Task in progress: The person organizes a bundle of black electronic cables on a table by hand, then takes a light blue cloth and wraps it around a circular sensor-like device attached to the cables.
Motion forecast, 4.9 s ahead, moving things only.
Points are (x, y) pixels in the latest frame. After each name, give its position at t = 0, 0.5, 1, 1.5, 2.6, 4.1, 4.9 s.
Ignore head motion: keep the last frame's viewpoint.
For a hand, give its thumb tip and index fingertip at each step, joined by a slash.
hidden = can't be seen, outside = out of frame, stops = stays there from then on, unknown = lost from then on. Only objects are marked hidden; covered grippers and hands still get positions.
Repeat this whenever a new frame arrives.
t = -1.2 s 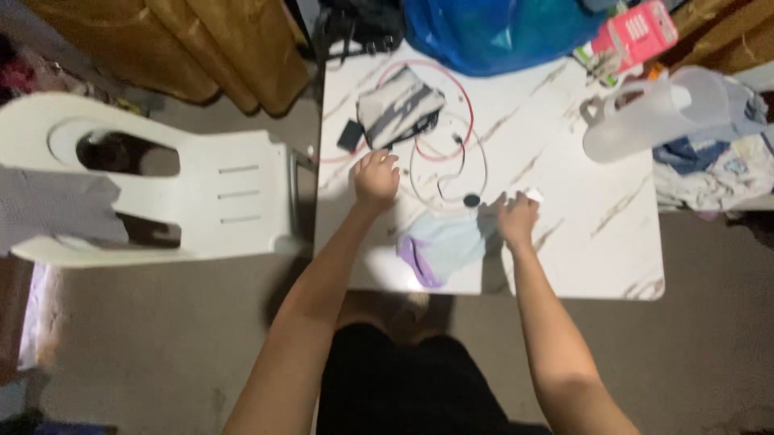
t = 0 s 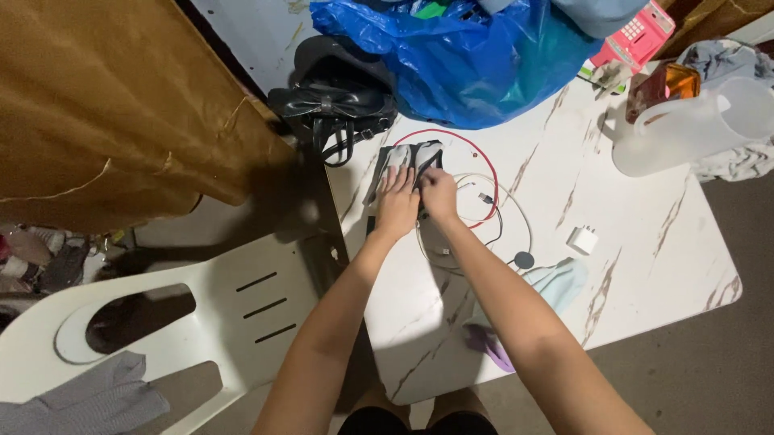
grey and black striped pouch: (408, 172) (395, 174) (384, 169) (399, 177) stops
black round device with cable: (524, 260) (524, 260) (524, 260) (524, 260) (519, 263) (534, 290) (524, 288)
left hand: (416, 192)/(410, 170) (409, 195)/(406, 165) (394, 203)/(405, 175) (458, 238)/(453, 232) (466, 297)/(460, 290) (457, 272)/(459, 275) (523, 292)/(543, 288)
right hand: (425, 179)/(423, 177) (421, 197)/(428, 173) (447, 233)/(445, 227) (603, 314)/(598, 305) (515, 274)/(519, 259) (532, 293)/(527, 282) (580, 311)/(573, 304)

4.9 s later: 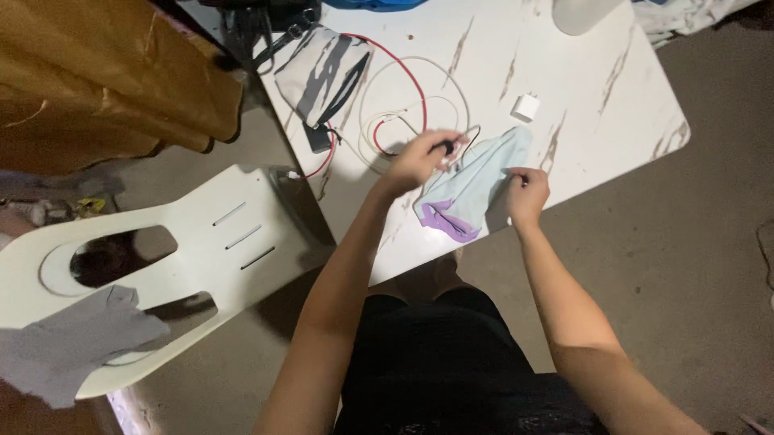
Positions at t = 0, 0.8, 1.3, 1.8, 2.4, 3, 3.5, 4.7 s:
black round device with cable: (446, 147) (413, 167) (450, 153) (475, 155) (460, 174) (445, 169) (434, 163) (431, 188)
light blue cloth with purple trim: (469, 185) (468, 199) (535, 175) (472, 186) (463, 202) (453, 196) (436, 192) (441, 188)
left hand: (443, 149)/(463, 142) (418, 168)/(422, 155) (448, 158)/(453, 139) (463, 163)/(460, 153) (442, 186)/(444, 177) (446, 173)/(443, 162) (428, 171)/(430, 166) (430, 189)/(427, 176)
right hand: (519, 177)/(512, 172) (507, 174)/(510, 168) (543, 174)/(520, 155) (481, 164)/(471, 153) (465, 179)/(456, 171) (451, 176)/(443, 172) (441, 175)/(435, 174) (453, 166)/(447, 161)

